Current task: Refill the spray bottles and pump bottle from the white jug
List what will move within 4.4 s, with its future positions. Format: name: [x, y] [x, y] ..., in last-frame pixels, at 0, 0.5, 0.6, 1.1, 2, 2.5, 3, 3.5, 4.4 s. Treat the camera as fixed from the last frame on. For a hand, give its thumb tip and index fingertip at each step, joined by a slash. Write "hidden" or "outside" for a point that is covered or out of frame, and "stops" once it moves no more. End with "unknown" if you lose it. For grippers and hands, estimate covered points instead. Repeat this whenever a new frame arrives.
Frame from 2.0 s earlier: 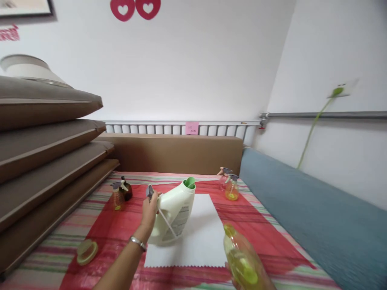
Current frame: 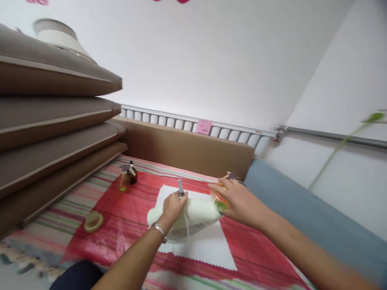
white detergent jug: [189, 217] [192, 218] [188, 217] [175, 204] [183, 206] stops
yellow spray bottle: [223, 198] [228, 199] [236, 198] [240, 261] [195, 257] [177, 247] [179, 248] [178, 253] [170, 255]
grey and cream spray head: [180, 190] [181, 191] [176, 189] [149, 188] [131, 192] [147, 208] [142, 209] [149, 215] [151, 208]
left hand: [187, 192]/[185, 198] [186, 192]/[185, 199] [181, 192]/[181, 197] [155, 187]/[162, 191] [137, 191]/[147, 190] [154, 208]/[163, 206] [152, 208]/[163, 211] [163, 217]/[168, 225] [160, 212]/[165, 222]
right hand: [225, 205]/[209, 187] [227, 203]/[226, 183] [234, 200]/[237, 184] [255, 258]/[242, 247] [209, 252]/[202, 241] [193, 248]/[188, 232] [192, 255]/[195, 235] [188, 256]/[191, 240] [182, 267]/[174, 245]

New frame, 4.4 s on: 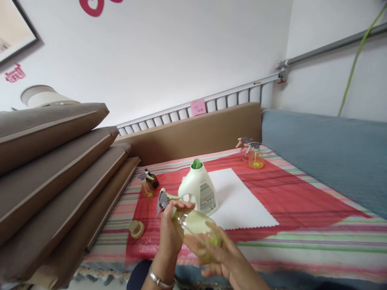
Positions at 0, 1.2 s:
yellow spray bottle: [200, 234] [191, 243]
right hand: [210, 239]/[203, 225] [203, 242]/[191, 232]

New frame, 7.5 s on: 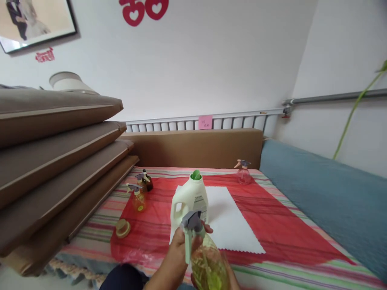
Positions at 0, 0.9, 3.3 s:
grey and pale green spray head: [192, 226] [195, 216] [176, 182]
left hand: [203, 234]/[208, 230] [202, 236]/[202, 218] [179, 179]/[187, 183]

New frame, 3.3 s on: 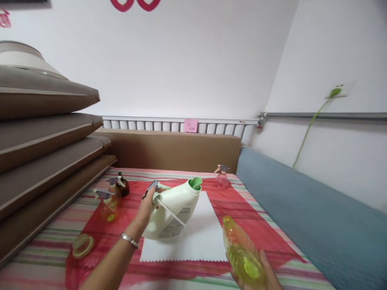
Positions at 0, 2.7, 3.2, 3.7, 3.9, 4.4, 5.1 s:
white detergent jug: [173, 211] [156, 221] [165, 216] [167, 210] stops
ribbed yellow spray bottle: hidden [231, 215] [216, 233] [199, 253] [191, 255] [177, 255] [165, 269]
grey and pale green spray head: [152, 190] [136, 202] [144, 204] [132, 201] [129, 200] [145, 218] [138, 209]
left hand: [155, 187]/[164, 191] [139, 197]/[149, 198] [145, 198]/[155, 198] [132, 198]/[142, 198] [129, 200]/[139, 199] [151, 218]/[161, 225] [142, 210]/[150, 225]

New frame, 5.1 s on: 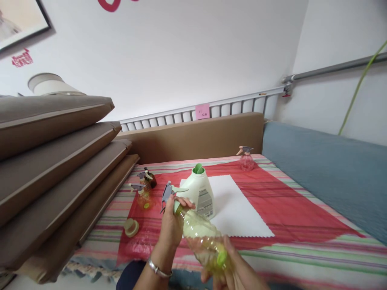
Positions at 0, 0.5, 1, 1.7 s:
ribbed yellow spray bottle: [204, 241] [204, 242] [207, 251] [195, 242]
grey and pale green spray head: [171, 194] [169, 198] [172, 198] [162, 198]
left hand: [174, 195]/[184, 206] [173, 197]/[181, 208] [176, 199]/[182, 210] [168, 196]/[176, 208]
right hand: [220, 233]/[198, 240] [213, 249]/[207, 230] [218, 234]/[192, 265] [217, 253]/[203, 229]

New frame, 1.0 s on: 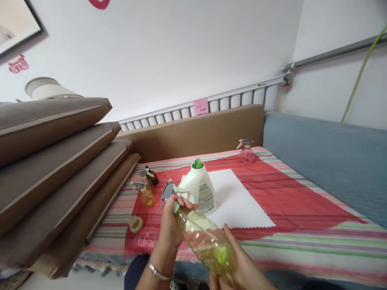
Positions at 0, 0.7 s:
ribbed yellow spray bottle: [207, 242] [196, 233]
grey and pale green spray head: [171, 193] [161, 193]
right hand: [217, 226]/[193, 255] [216, 243]/[203, 221]

